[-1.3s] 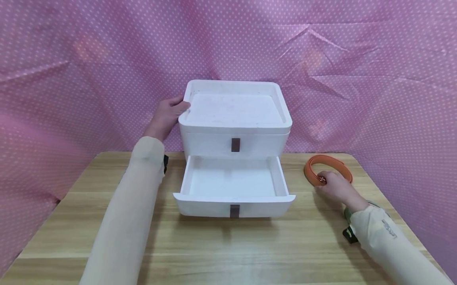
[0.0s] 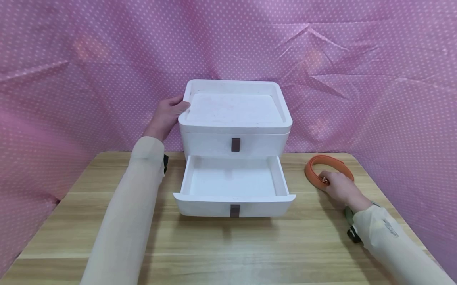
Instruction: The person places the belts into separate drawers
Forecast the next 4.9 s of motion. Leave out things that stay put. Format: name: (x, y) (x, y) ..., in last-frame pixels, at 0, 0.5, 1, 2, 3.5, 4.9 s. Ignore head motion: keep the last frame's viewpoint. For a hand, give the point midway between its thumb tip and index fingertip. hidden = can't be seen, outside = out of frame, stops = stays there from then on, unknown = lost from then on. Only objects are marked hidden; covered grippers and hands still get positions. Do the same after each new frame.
orange coiled belt: (329, 172) (331, 171) (328, 170) (327, 170) (287, 171) (251, 178)
right hand: (316, 181) (323, 181) (326, 180) (331, 185) (297, 191) (261, 193)

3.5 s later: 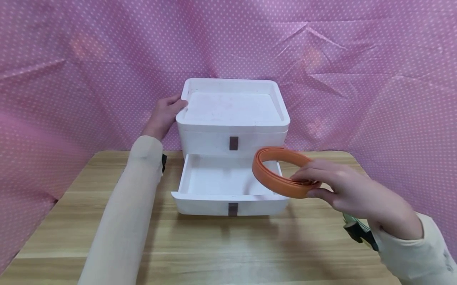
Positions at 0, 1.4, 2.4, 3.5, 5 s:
orange coiled belt: (286, 172) (250, 179) (244, 174) stops
right hand: (295, 191) (259, 193) (249, 187) (251, 193) (250, 216)

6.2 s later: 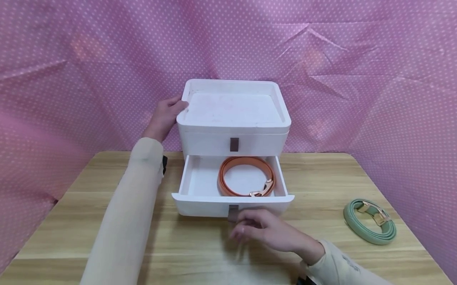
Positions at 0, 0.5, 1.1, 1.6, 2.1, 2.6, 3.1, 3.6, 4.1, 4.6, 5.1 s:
right hand: (232, 229) (227, 222) (227, 215) (227, 214) (226, 212) (225, 210) (226, 209) (225, 208) (228, 203) stops

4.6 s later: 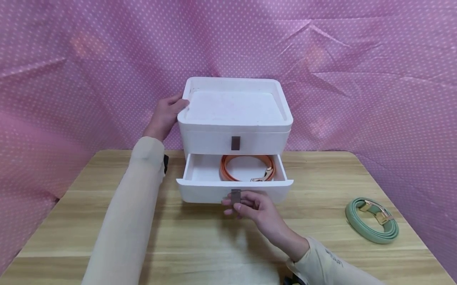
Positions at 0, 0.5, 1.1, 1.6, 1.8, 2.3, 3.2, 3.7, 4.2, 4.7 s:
white plastic drawer with brown tab: (235, 180) (234, 181) (234, 176) (234, 175) (234, 176) (234, 175) (234, 173) (234, 173) (234, 171) (233, 169)
right hand: (227, 200) (226, 201) (226, 193) (226, 193) (226, 193) (226, 191) (226, 188) (227, 187) (226, 184) (226, 182)

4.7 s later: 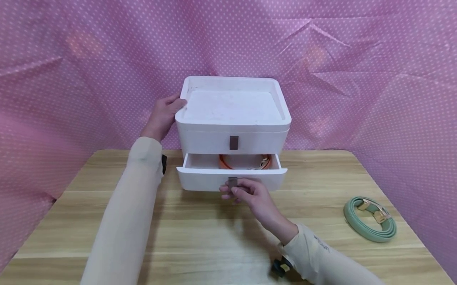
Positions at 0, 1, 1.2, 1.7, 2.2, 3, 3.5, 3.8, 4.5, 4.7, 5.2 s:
right hand: (225, 187) (224, 185) (224, 184) (223, 181) (223, 179) (224, 178) (224, 177) (224, 175) (223, 172) stops

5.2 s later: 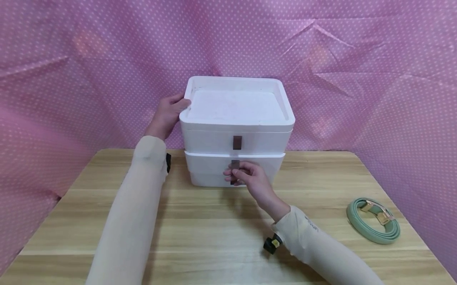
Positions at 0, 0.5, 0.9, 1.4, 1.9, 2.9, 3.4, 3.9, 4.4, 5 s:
right hand: (227, 169) (228, 169) (228, 169) (228, 169) (229, 168) (236, 188) (231, 191) (228, 187) (230, 186) (232, 186)

